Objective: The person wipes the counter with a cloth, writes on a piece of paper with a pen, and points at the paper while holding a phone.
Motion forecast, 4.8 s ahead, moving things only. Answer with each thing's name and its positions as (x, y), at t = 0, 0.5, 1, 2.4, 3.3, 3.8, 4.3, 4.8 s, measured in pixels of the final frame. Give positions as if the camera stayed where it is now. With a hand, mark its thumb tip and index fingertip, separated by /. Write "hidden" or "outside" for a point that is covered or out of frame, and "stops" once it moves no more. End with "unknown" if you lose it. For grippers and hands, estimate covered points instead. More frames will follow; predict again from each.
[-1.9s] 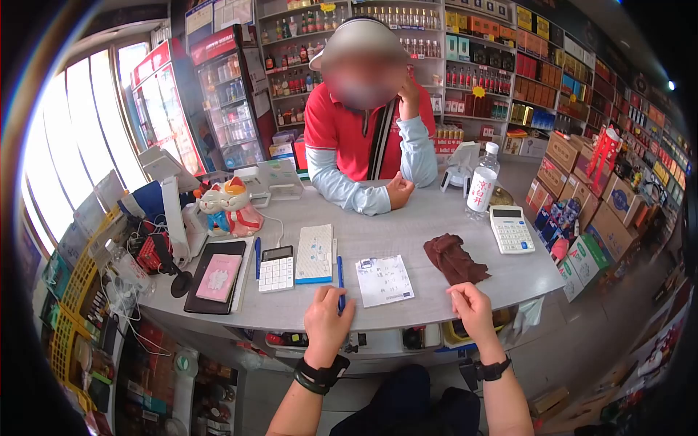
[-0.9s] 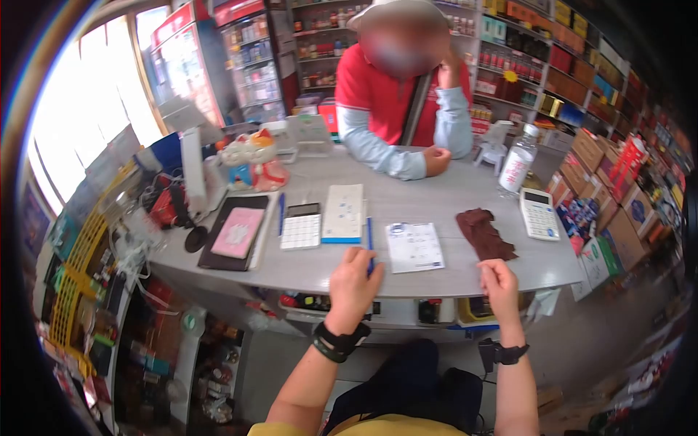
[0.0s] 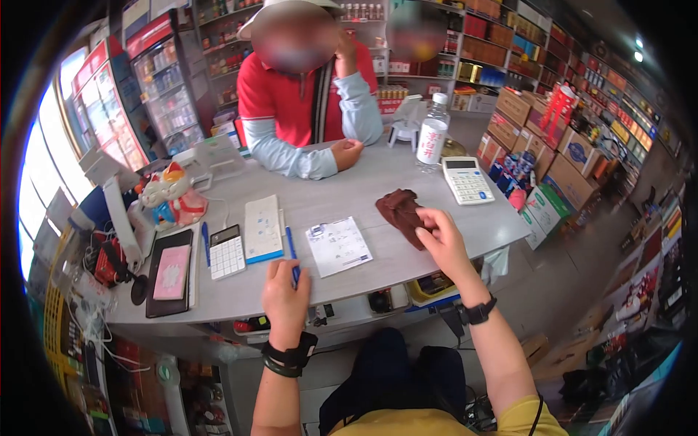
brown cloth: (404, 216) (397, 232) (505, 217) (437, 207) (436, 202) (435, 203) hidden hidden
right hand: (418, 232)/(420, 216) (405, 259)/(394, 242) (512, 234)/(507, 221) (434, 232)/(436, 209) stops

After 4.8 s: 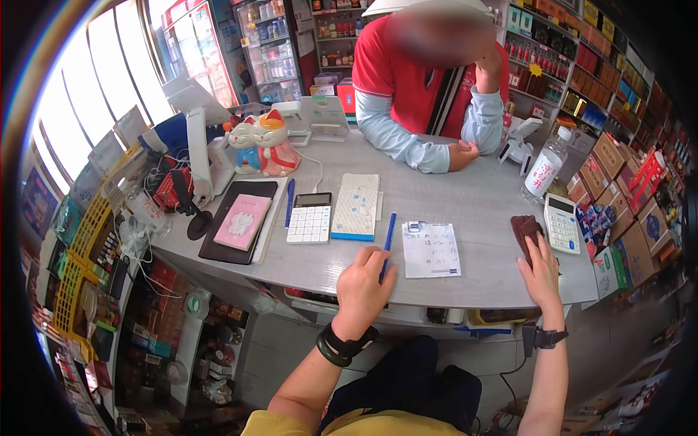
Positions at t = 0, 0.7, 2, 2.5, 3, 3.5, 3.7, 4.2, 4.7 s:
left hand: (393, 266)/(387, 257) (393, 265)/(386, 258) (380, 267)/(381, 263) (392, 267)/(389, 257) (390, 269)/(386, 259) (404, 284)/(408, 262) (405, 287)/(410, 267) (403, 282)/(413, 266) (365, 258)/(351, 273)

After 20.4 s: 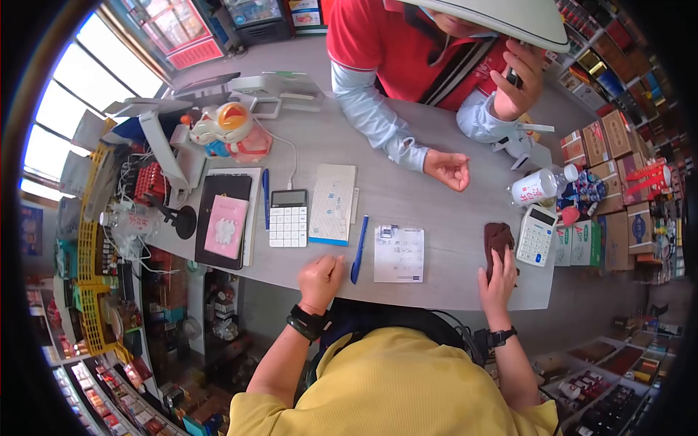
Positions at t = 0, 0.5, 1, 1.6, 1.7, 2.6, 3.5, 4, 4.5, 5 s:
brown cloth: (499, 244) (498, 245) (499, 245) (499, 245) (500, 246) (505, 288) (478, 274) (490, 292) (530, 286) (479, 289)
left hand: (341, 257)/(332, 271) (341, 260)/(328, 274) (341, 263)/(327, 276) (330, 256)/(320, 272) (331, 256)/(323, 275) (467, 287)/(455, 300) (470, 284)/(459, 295) (463, 279)/(454, 293) (459, 277)/(451, 292) (467, 277)/(457, 290)
right hand: (482, 271)/(495, 251) (482, 271)/(496, 250) (481, 270)/(495, 251) (482, 272)/(496, 252) (483, 275)/(495, 254) (512, 308)/(509, 300) (496, 294)/(486, 286) (511, 302)/(502, 301) (544, 299)/(537, 295) (503, 293)/(491, 295)

